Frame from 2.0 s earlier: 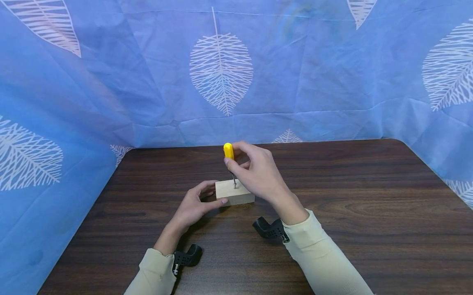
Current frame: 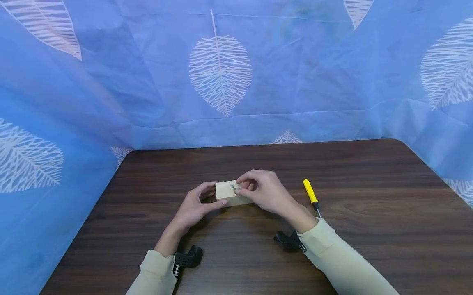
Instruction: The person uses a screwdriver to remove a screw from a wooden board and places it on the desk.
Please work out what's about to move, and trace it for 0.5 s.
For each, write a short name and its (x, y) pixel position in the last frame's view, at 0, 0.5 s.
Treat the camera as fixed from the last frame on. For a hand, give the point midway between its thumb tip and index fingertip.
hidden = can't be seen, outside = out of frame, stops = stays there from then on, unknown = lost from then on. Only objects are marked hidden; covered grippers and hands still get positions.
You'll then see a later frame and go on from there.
small metal screw: (234, 188) (237, 178)

